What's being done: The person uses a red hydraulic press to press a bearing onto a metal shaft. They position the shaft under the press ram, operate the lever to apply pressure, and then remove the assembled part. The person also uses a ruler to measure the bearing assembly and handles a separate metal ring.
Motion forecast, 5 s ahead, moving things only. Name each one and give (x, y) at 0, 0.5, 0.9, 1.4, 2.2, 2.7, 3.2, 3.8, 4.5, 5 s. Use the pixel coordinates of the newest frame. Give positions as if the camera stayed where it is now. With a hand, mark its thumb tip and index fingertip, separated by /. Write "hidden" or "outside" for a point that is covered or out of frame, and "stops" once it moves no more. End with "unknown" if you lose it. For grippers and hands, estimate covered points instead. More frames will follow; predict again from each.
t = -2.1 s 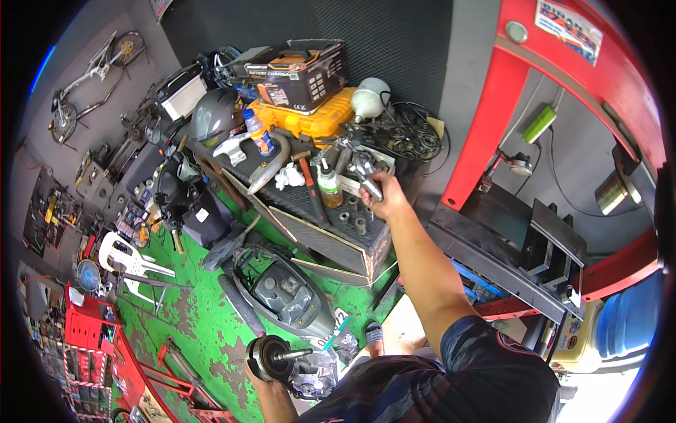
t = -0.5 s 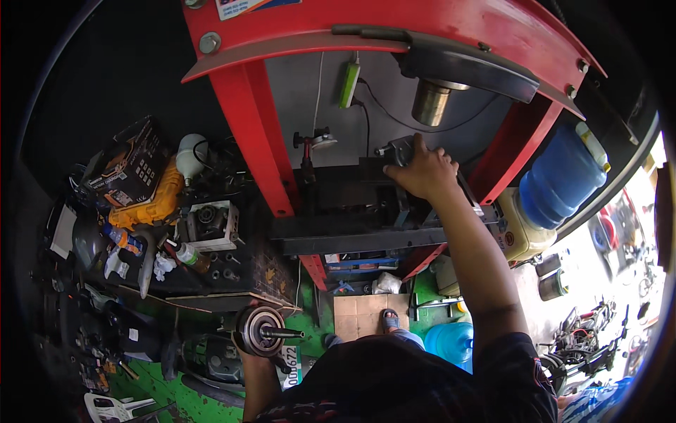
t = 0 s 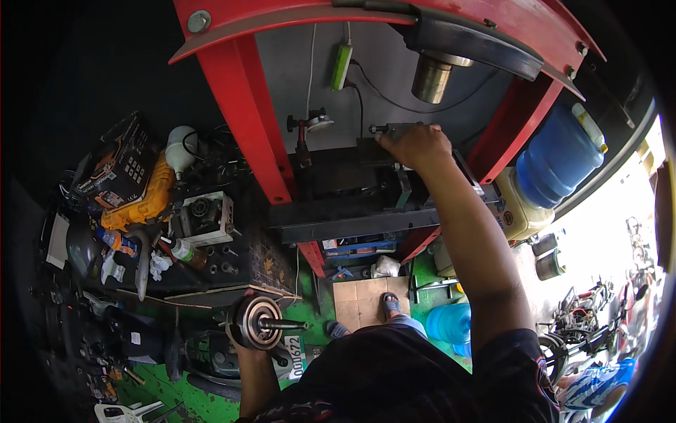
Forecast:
steel crankshaft with bearing: (259, 323) (359, 204) (413, 140) (404, 128) (397, 128) (395, 125) (387, 123) (386, 125) (390, 125) (395, 125)
metal bearing separator: (393, 132) (420, 155) (420, 155) (420, 155) (420, 155) (420, 155) (420, 155) (420, 155) (419, 154) (424, 158)
left hand: (230, 308)/(245, 292) (334, 180)/(350, 165) (384, 119)/(389, 118) (379, 102)/(382, 105) (375, 101)/(382, 98) (372, 101)/(380, 99) (363, 97)/(374, 95) (368, 99)/(375, 97) stops
right hand: (380, 137)/(419, 137) (430, 213)/(428, 178) (442, 148)/(439, 135) (424, 136)/(421, 126) (418, 139)/(417, 129) (418, 138)/(414, 127) (416, 140)/(411, 125) (428, 169)/(424, 108) (436, 166)/(448, 116) (443, 171)/(453, 127)

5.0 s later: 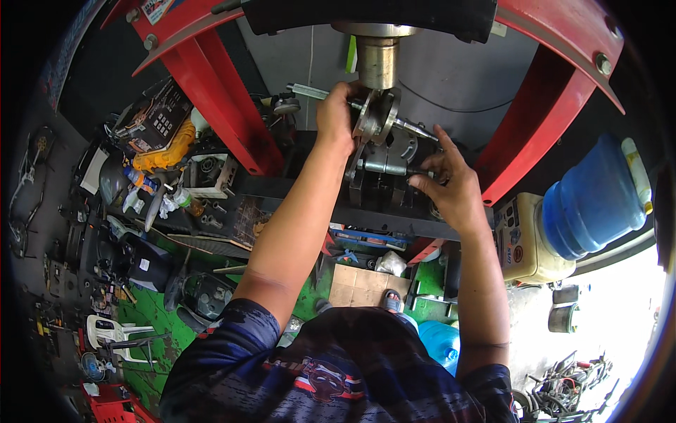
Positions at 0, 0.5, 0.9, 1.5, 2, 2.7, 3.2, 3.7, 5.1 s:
steel crankshaft with bearing: (377, 114) (376, 115) (381, 111) (378, 105) (380, 105) (364, 114) (363, 113) (369, 115) (356, 110)
black press pump lever: hidden hidden hidden hidden (472, 306) hidden hidden hidden (483, 330)
left hand: (350, 85)/(362, 85) (349, 84)/(365, 81) (354, 79)/(369, 77) (358, 76)/(377, 78) (357, 74)/(373, 74) (341, 82)/(362, 81) (339, 82)/(357, 77) stops
right hand: (419, 175)/(443, 125) (419, 133)/(421, 123) (421, 133)/(424, 124) (420, 127)/(423, 118) (596, 187)/(605, 169) (488, 175)/(493, 174) (486, 174)/(492, 175) (494, 182)/(499, 182) (501, 281)/(479, 300)

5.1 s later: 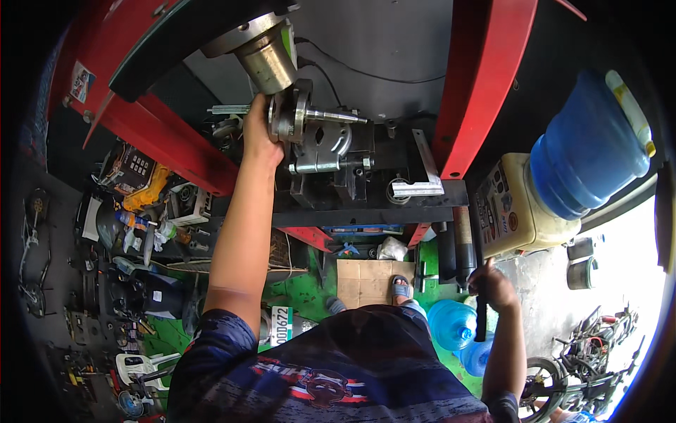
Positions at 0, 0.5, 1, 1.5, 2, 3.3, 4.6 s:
steel crankshaft with bearing: (288, 113) (295, 118) (267, 153) (240, 257) (223, 272) (203, 322) (201, 283)
L-shaped steel square ruler: (429, 183) (429, 183) (429, 183) (429, 183) (429, 183) (429, 183) (436, 169)
black press pump lever: (482, 312) (473, 302) (469, 284) stops
left hand: (265, 90)/(280, 86) (269, 93)/(286, 87) (244, 128)/(260, 124) (210, 228)/(226, 229) (208, 305)/(198, 283) (184, 325)/(192, 307) (185, 278)/(193, 262)
right hand: (495, 255)/(474, 280) (476, 265)/(463, 281) (465, 284)/(470, 259) (235, 249)/(234, 224) (216, 259)/(226, 253) (212, 274)/(207, 265) (458, 195)/(453, 177)

